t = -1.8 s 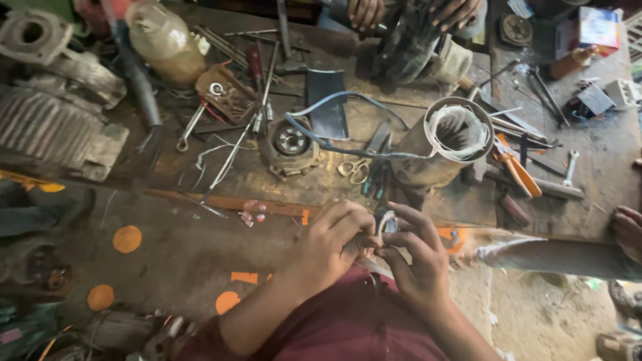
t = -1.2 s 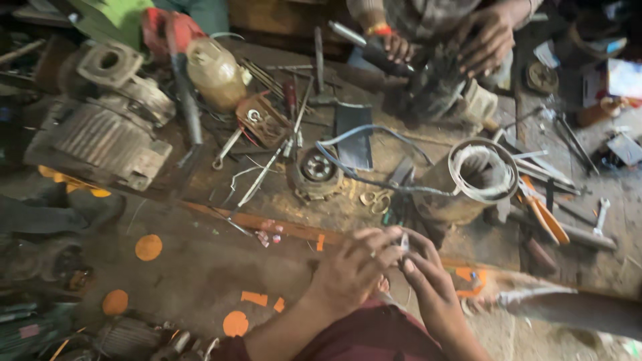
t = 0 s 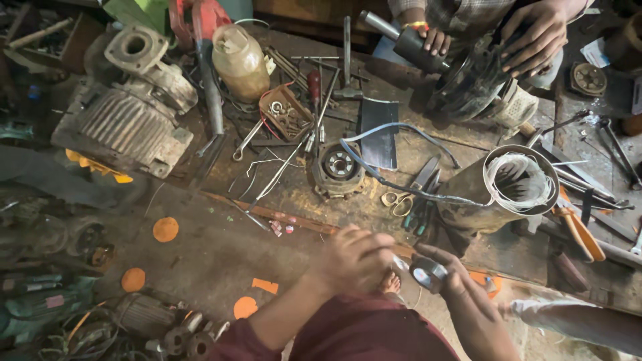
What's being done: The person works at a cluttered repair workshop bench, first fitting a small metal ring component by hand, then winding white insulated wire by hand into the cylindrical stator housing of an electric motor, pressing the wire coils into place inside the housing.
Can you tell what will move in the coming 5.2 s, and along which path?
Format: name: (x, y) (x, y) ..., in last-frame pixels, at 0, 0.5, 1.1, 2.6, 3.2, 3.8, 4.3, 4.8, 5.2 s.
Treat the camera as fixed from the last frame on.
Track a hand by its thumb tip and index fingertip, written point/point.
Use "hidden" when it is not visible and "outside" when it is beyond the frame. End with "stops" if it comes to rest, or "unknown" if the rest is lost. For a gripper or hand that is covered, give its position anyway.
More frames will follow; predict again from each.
roll of black electrical tape: (427, 274) (420, 259) (436, 273) (431, 269) (433, 272) (439, 279) (431, 284) (436, 275) (440, 280)
left hand: (381, 266)/(388, 260) (344, 272)/(343, 272) (410, 284)/(420, 244) (415, 269)/(414, 260) (416, 268)/(421, 248) (425, 287)/(431, 267) (420, 285)/(428, 268) (423, 284)/(428, 266) (423, 286)/(434, 270)
right hand: (455, 279)/(429, 260) (430, 282)/(428, 264) (446, 297)/(439, 290) (418, 291)/(433, 278) (444, 291)/(431, 287) (455, 293)/(428, 291) (439, 301)/(423, 290) (417, 296)/(431, 285) (423, 296)/(437, 282)

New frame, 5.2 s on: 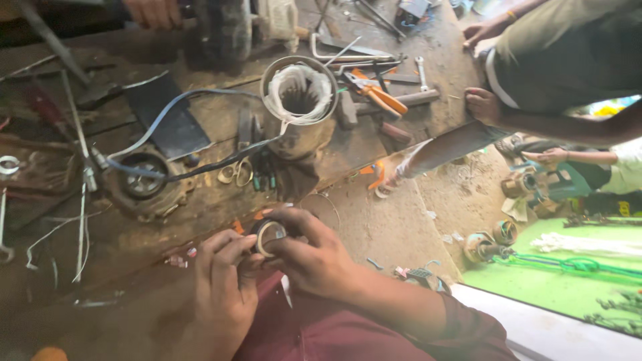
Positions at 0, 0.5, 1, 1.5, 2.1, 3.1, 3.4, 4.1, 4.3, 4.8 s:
roll of black electrical tape: (269, 239) (293, 230) (313, 210) (322, 217) (318, 201) (241, 193) (238, 187) (233, 194) (237, 193) (247, 194)
left hand: (259, 256)/(250, 239) (266, 246)/(268, 224) (303, 235)/(300, 206) (308, 232)/(298, 219) (321, 220)/(309, 212) (231, 206)/(217, 188) (223, 211)/(213, 186) (220, 200)/(206, 192) (225, 199)/(213, 191) (237, 208)/(223, 193)
right hand: (267, 264)/(267, 243) (295, 254)/(293, 235) (313, 230)/(312, 214) (325, 236)/(322, 221) (324, 218)/(320, 207) (253, 207)/(244, 199) (249, 204)/(246, 191) (251, 208)/(240, 201) (252, 207)/(243, 201) (262, 211)/(251, 203)

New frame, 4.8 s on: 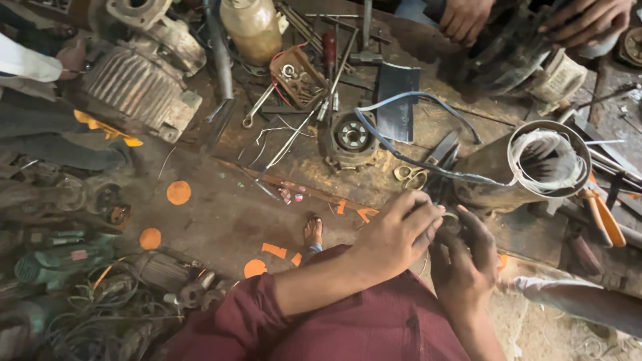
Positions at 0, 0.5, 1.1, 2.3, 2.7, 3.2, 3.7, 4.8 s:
roll of black electrical tape: (448, 223) (442, 231) (442, 245) (446, 247) (447, 247) (446, 249) (462, 258) (494, 270)
left hand: (439, 228)/(441, 211) (432, 231)/(433, 212) (429, 235)/(435, 220) (428, 236)/(442, 214) (433, 249)/(440, 219) (427, 243)/(436, 222) (447, 255)/(449, 243) (405, 174)/(411, 161)
right hand: (438, 240)/(440, 229) (435, 247)/(438, 236) (425, 261)/(438, 252) (426, 263)/(442, 254) (430, 264)/(443, 256) (430, 267)/(444, 257) (447, 277)/(462, 265) (469, 284)/(500, 251)

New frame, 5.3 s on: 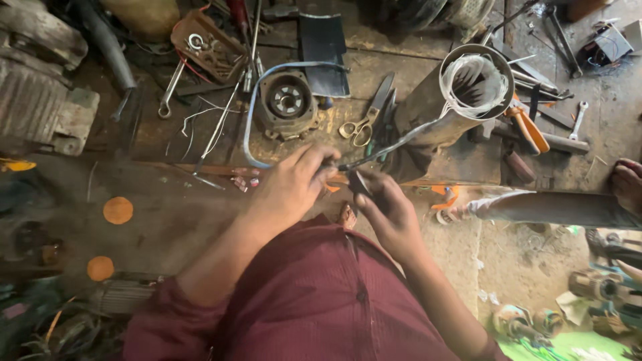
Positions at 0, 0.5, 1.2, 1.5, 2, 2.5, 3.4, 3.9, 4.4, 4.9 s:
roll of black electrical tape: (359, 185) (350, 177) (346, 144) (357, 180) (349, 155) (356, 142) (356, 148) (347, 136) (373, 141) (359, 165)
blue motor lead cable: (253, 158) (244, 157) (253, 157) (253, 148) (259, 156) (259, 151) (258, 143) (256, 136) (260, 133) (252, 127)
left hand: (336, 174)/(334, 154) (333, 173)/(341, 155) (331, 171)/(332, 157) (319, 165)/(330, 150) (354, 154)/(337, 163) (355, 164)/(341, 156) (360, 148)/(347, 152) (358, 150)/(333, 161) (342, 166)/(352, 148) (347, 157)/(347, 145)
right hand: (359, 197)/(358, 185) (342, 190)/(348, 187) (355, 162)/(375, 133) (388, 180)/(395, 150) (361, 182)/(366, 170) (380, 173)/(390, 163) (361, 178)/(368, 166) (379, 175)/(384, 164) (387, 161)/(394, 153) (361, 179)/(374, 170)

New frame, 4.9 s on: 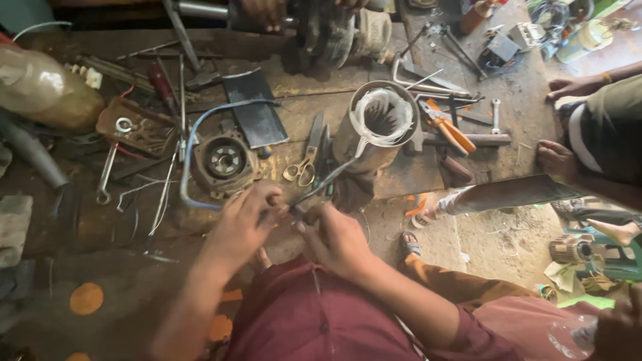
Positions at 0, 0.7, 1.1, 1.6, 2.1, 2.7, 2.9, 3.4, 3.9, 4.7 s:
roll of black electrical tape: (298, 214) (302, 207) (282, 176) (311, 176) (295, 178) (317, 173) (304, 172) (318, 168) (334, 193) (324, 169)
blue motor lead cable: (189, 201) (188, 203) (190, 205) (191, 205) (190, 206) (199, 201) (199, 201) (199, 197) (202, 195) (202, 187)
left hand: (282, 211)/(280, 199) (289, 207)/(282, 196) (297, 194)/(283, 198) (297, 202)/(296, 188) (298, 187)/(294, 186) (313, 193)/(301, 184) (311, 174)/(297, 190) (314, 190)/(300, 189) (312, 194)/(310, 178) (310, 188)/(314, 175)
right hand: (303, 226)/(313, 215) (310, 220)/(313, 209) (323, 209)/(327, 191) (333, 192)/(335, 182) (320, 211)/(324, 198) (342, 193)/(341, 178) (331, 204)/(337, 195) (345, 181)/(347, 170) (349, 189)/(354, 177) (342, 177)/(345, 158)

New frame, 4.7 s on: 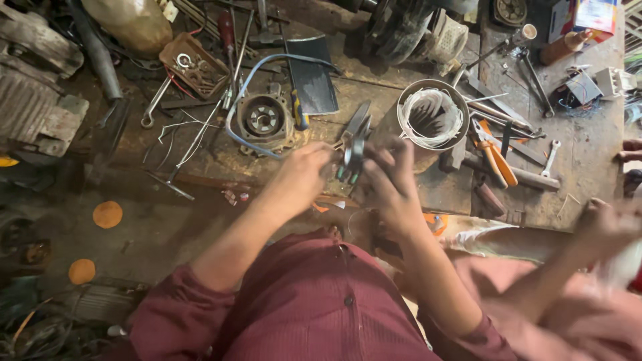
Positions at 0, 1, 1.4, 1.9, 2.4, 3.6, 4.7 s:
roll of black electrical tape: (353, 152) (350, 135) (373, 163) (345, 136) (357, 137) (384, 140) (396, 166)
blue motor lead cable: (233, 134) (239, 139) (245, 140) (234, 128) (238, 123) (259, 127) (271, 134)
left hand: (333, 167)/(341, 156) (360, 144)/(345, 149) (353, 172)/(355, 149) (359, 145)/(347, 148) (362, 146)/(346, 153) (374, 156)/(367, 149) (381, 158)/(383, 147)
right hand: (368, 165)/(377, 148) (384, 167)/(393, 162) (398, 158)/(403, 153) (367, 179)/(375, 171) (384, 168)/(391, 164) (411, 154)/(412, 144) (411, 157)/(412, 153)

